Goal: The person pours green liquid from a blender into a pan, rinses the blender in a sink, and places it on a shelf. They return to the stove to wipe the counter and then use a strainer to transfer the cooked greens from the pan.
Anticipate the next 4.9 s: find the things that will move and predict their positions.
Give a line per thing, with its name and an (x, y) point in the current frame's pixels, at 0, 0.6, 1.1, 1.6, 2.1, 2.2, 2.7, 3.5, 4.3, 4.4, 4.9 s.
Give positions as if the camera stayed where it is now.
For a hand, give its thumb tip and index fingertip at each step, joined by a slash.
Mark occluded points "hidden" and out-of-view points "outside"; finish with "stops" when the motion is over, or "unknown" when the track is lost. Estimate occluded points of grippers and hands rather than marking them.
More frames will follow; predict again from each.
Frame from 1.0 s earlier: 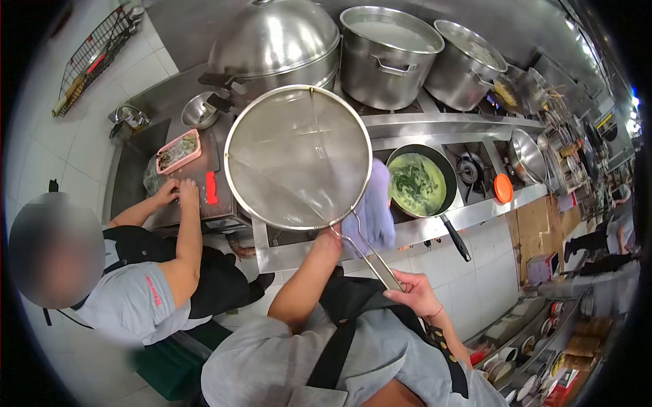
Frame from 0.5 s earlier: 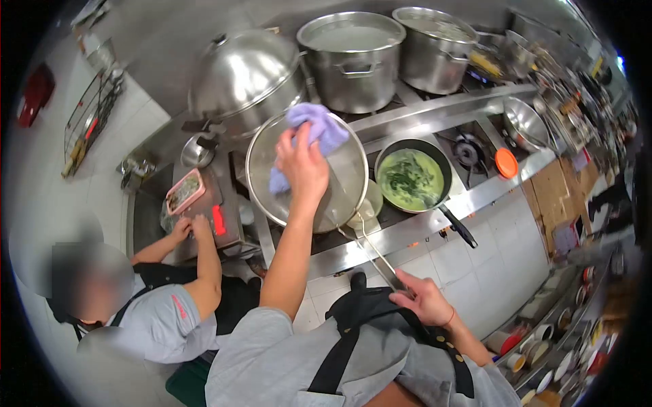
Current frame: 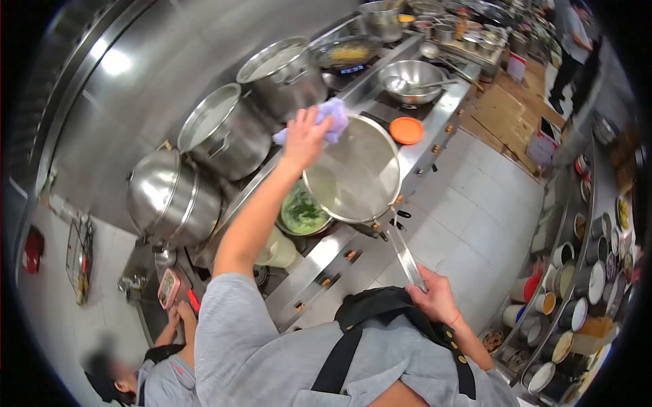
metal mesh strainer: (352, 170) (446, 101) (425, 65) (424, 54) (428, 70) (418, 64) (410, 78) (397, 78) (406, 83) (405, 74) (417, 73)
purple cloth: (324, 120) (454, 127) (453, 108) (445, 81) (448, 48) (465, 55) (461, 70) (435, 106) (401, 55) (429, 65) (470, 107)
left hand: (319, 133)/(329, 120) (449, 125)/(449, 117) (445, 102)/(449, 98) (428, 74)/(429, 71) (441, 39)/(438, 38) (449, 43)/(446, 41) (443, 64)/(437, 61) (419, 98)/(412, 109) (412, 61)/(406, 55) (432, 68)/(429, 64) (465, 108)/(458, 105)
right hand: (409, 288)/(409, 266) (491, 191)/(490, 174) (463, 89)/(462, 89) (496, 67)/(487, 67) (505, 73)/(494, 75) (499, 71)/(489, 74) (497, 82)/(485, 83) (483, 82)/(471, 80) (486, 77)/(475, 77) (482, 74)/(472, 75) (462, 61)/(459, 59)

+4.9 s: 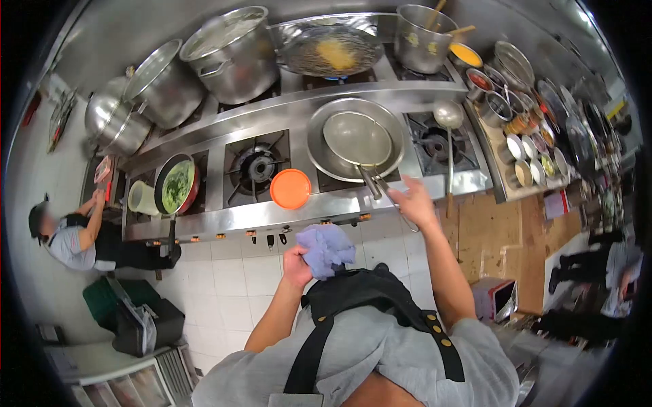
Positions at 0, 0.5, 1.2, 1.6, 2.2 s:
purple cloth: (326, 249) (292, 267) (255, 310) (176, 329) (129, 324)
left hand: (304, 248)/(318, 231) (274, 266)/(281, 248) (228, 298)/(240, 287) (163, 323)/(165, 323) (119, 323)/(118, 324)
right hand: (397, 188)/(401, 179) (307, 252)/(294, 240) (254, 318)/(233, 300) (168, 318)/(172, 329) (122, 319)/(127, 328)

